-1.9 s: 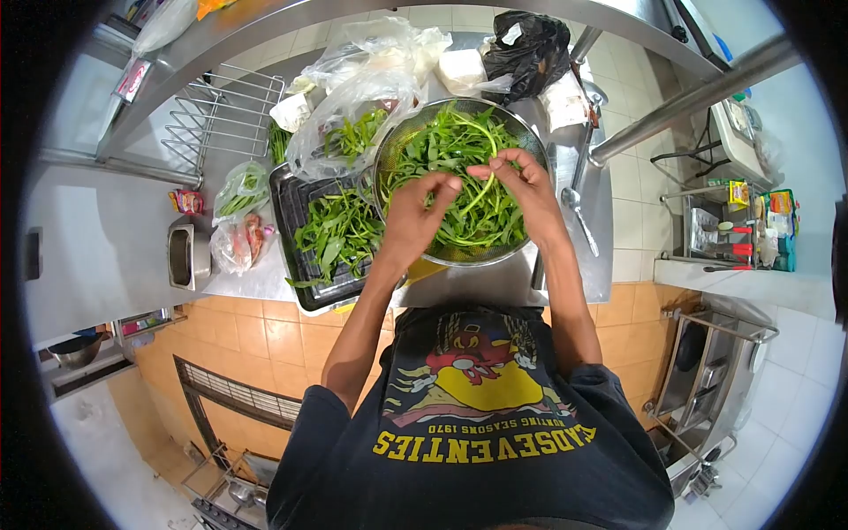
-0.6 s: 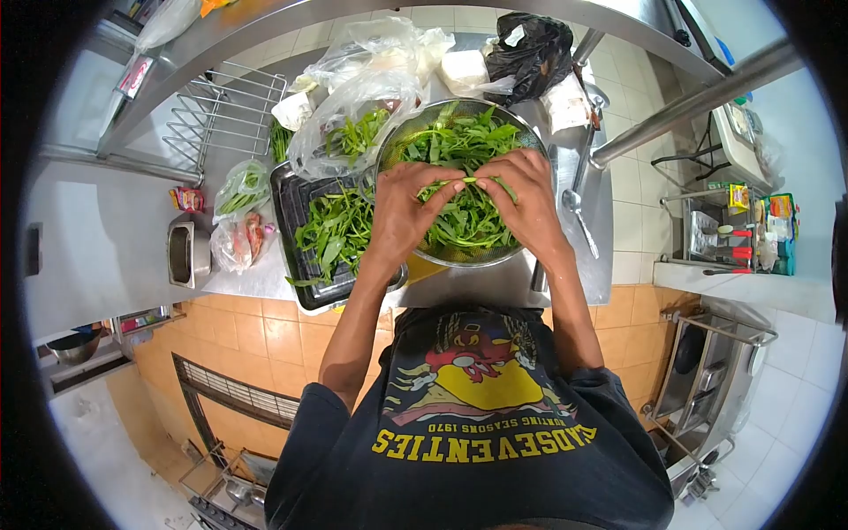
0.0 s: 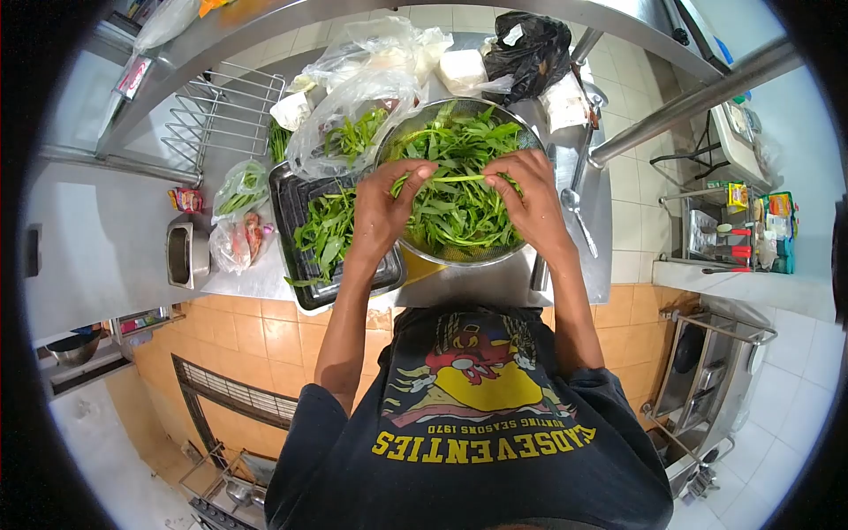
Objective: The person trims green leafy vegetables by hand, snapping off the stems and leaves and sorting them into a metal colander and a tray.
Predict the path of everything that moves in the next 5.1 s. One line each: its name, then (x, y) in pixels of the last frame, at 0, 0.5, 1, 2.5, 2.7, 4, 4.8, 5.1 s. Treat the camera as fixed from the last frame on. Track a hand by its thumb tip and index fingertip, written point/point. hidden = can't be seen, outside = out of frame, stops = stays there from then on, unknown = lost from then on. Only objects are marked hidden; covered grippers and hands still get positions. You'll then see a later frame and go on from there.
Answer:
green leafy stem: (458, 178) (466, 184) (511, 180) (458, 171) (459, 173) (517, 165) (471, 171) (461, 166)
left hand: (432, 175)/(427, 165) (461, 192)/(455, 182) (430, 174)/(435, 173) (422, 169)/(421, 157) (451, 184)/(448, 169) (362, 175)/(369, 169) (470, 184)/(465, 165) (448, 174)/(449, 167)
right hand: (491, 180)/(491, 173) (478, 189)/(478, 180) (489, 174)/(492, 167) (479, 173)/(480, 163) (476, 176)/(475, 168) (504, 167)/(500, 154) (478, 172)/(471, 159) (484, 166)/(476, 156)

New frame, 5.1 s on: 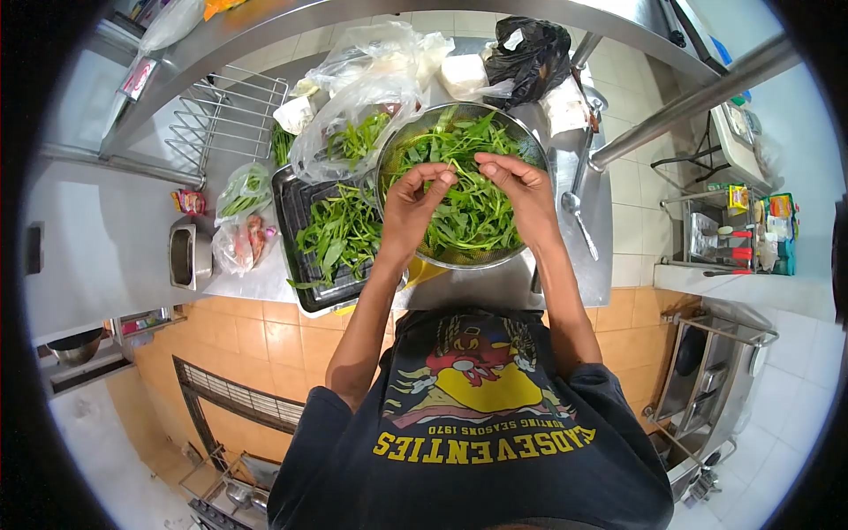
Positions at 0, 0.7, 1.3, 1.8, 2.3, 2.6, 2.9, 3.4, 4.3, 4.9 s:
green leafy stem: (462, 170) (514, 182) (516, 179) (469, 173) (467, 174) (457, 178) (340, 190) hidden hidden hidden
left hand: (450, 178)/(450, 170) (419, 171)/(423, 168) (432, 181)/(433, 177) (465, 183)/(465, 177) (467, 193)/(461, 182) (456, 195)/(447, 187) (342, 196)/(334, 193) (311, 218)/(300, 204) (346, 236)/(315, 193) (353, 204)/(349, 197)
right hand: (485, 170)/(477, 160) (482, 177)/(479, 162) (492, 172)/(491, 162) (476, 180)/(471, 174) (477, 177)/(472, 169) (469, 183)/(463, 171) (483, 179)/(473, 170) (490, 181)/(481, 177) (504, 182)/(498, 169) (505, 184)/(525, 156)

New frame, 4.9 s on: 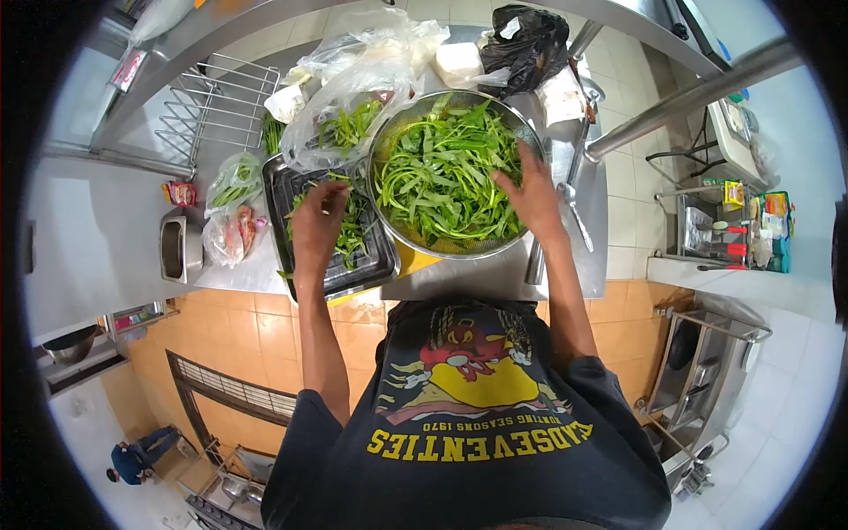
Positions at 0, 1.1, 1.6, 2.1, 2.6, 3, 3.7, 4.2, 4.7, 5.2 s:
long green stalk with narrow leaf: hidden (433, 147) (433, 113) (454, 147) (439, 134) (397, 113) (431, 133) (443, 133) (446, 137) (449, 144)
left hand: (344, 193)/(341, 186) (423, 153)/(419, 143) (417, 117)/(412, 104) (459, 158)/(462, 132) (439, 146)/(440, 124) (410, 127)/(398, 105) (431, 138)/(409, 122) (454, 147)/(426, 133) (443, 144)/(444, 138) (424, 141)/(437, 134)
right hand: (499, 174)/(520, 145) (491, 169)/(492, 134) (479, 149)/(488, 131) (493, 170)/(501, 158) (506, 172)/(499, 141) (490, 178)/(486, 156) (475, 170)/(477, 156) (468, 168)/(470, 158) (475, 163)/(474, 158) (482, 161)/(480, 148)

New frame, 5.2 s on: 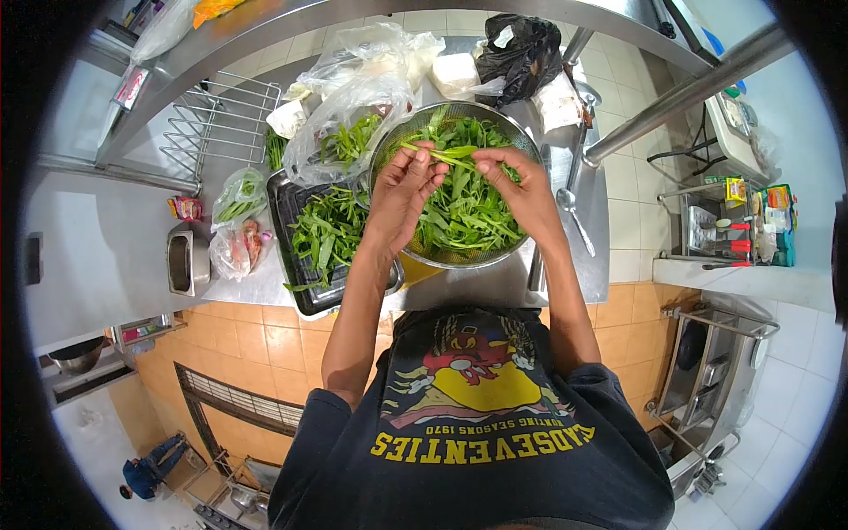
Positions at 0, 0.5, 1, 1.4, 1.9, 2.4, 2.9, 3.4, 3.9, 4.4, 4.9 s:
long green stalk with narrow leaf: (445, 156) (440, 156) (442, 158) (448, 163) (465, 147) (470, 142) (453, 151) (428, 142) (433, 150) (437, 146) (452, 158)
left hand: (421, 154)/(433, 147) (432, 164)/(436, 146) (444, 166)/(443, 151) (430, 178)/(434, 166) (397, 159)/(395, 150) (345, 147)/(337, 126) (447, 154)/(455, 156) (389, 129)/(409, 132) (422, 145)/(424, 143) (443, 161)/(447, 149) (436, 162)/(430, 140)
right hand: (478, 171)/(476, 159) (467, 177)/(469, 169) (473, 174)/(472, 168) (485, 168)/(485, 161) (502, 155)/(502, 148) (503, 162)/(505, 155) (478, 172)/(479, 160) (487, 168)/(486, 142) (470, 178)/(470, 170) (467, 179)/(468, 167) (480, 171)/(479, 164)

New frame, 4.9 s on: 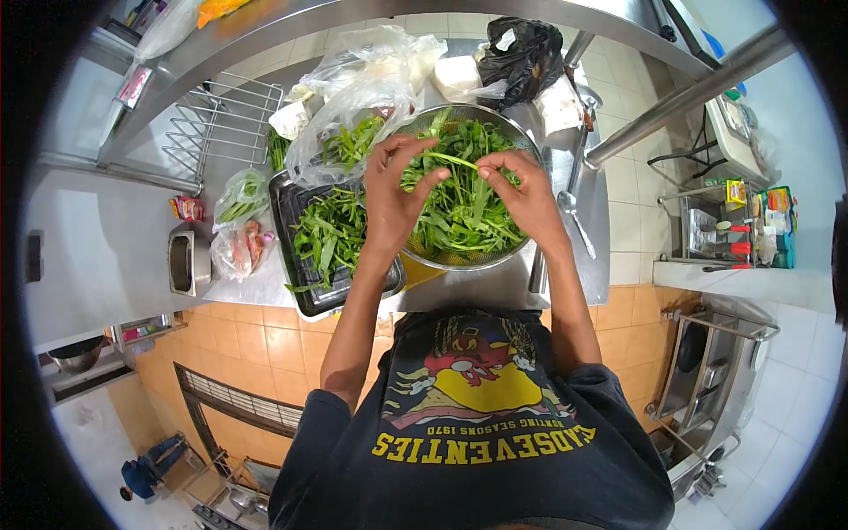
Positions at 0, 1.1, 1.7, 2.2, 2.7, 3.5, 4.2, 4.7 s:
long green stalk with narrow leaf: (454, 160) (502, 171) (520, 166) (483, 169) (475, 176) (471, 168) (465, 169) (497, 166)
left hand: (439, 164)/(432, 142) (422, 166)/(430, 168) (315, 199)/(310, 186) (472, 186)/(470, 171) (457, 181)/(458, 161) (458, 184)/(454, 171) (458, 180)/(454, 168) (435, 160)/(441, 155)
right hand: (482, 173)/(481, 166) (482, 175)/(485, 167) (498, 165)/(500, 155) (489, 163)/(490, 155) (488, 158)/(487, 155) (495, 160)/(488, 159) (473, 176)/(474, 166) (489, 168)/(488, 160)

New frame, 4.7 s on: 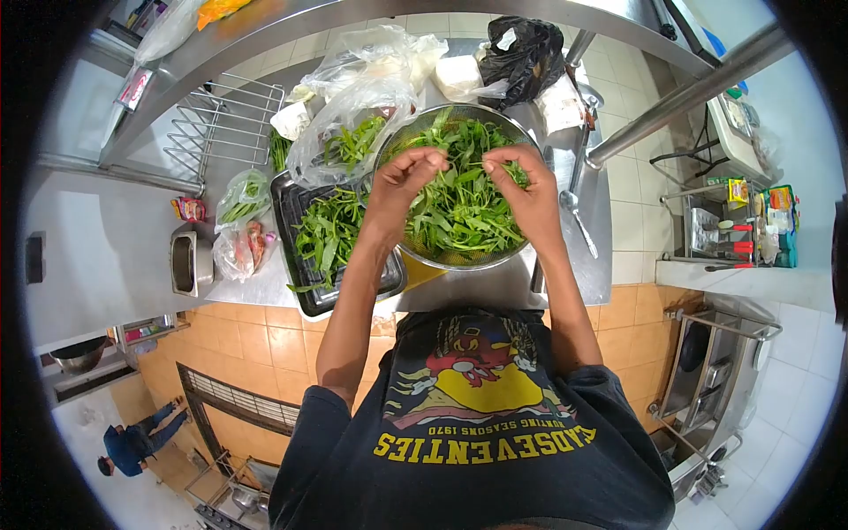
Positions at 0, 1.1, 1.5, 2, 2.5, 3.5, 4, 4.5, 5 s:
long green stalk with narrow leaf: (498, 166) (478, 171) (461, 172) (428, 165) hidden hidden hidden hidden hidden
left hand: (436, 160)/(442, 155) (417, 184)/(410, 164) (445, 180)/(445, 162) (416, 180)/(415, 168) (316, 224)/(310, 212) (450, 211)/(445, 203) (448, 199)/(439, 191) (444, 204)/(442, 195) (462, 197)/(455, 192)
right hand: (490, 168)/(489, 160) (486, 169)/(479, 162) (479, 174)/(472, 164) (488, 172)/(482, 157) (506, 169)/(497, 161) (528, 182)/(521, 172) (502, 188)/(498, 181) (480, 199)/(480, 192) (515, 153)/(509, 147)

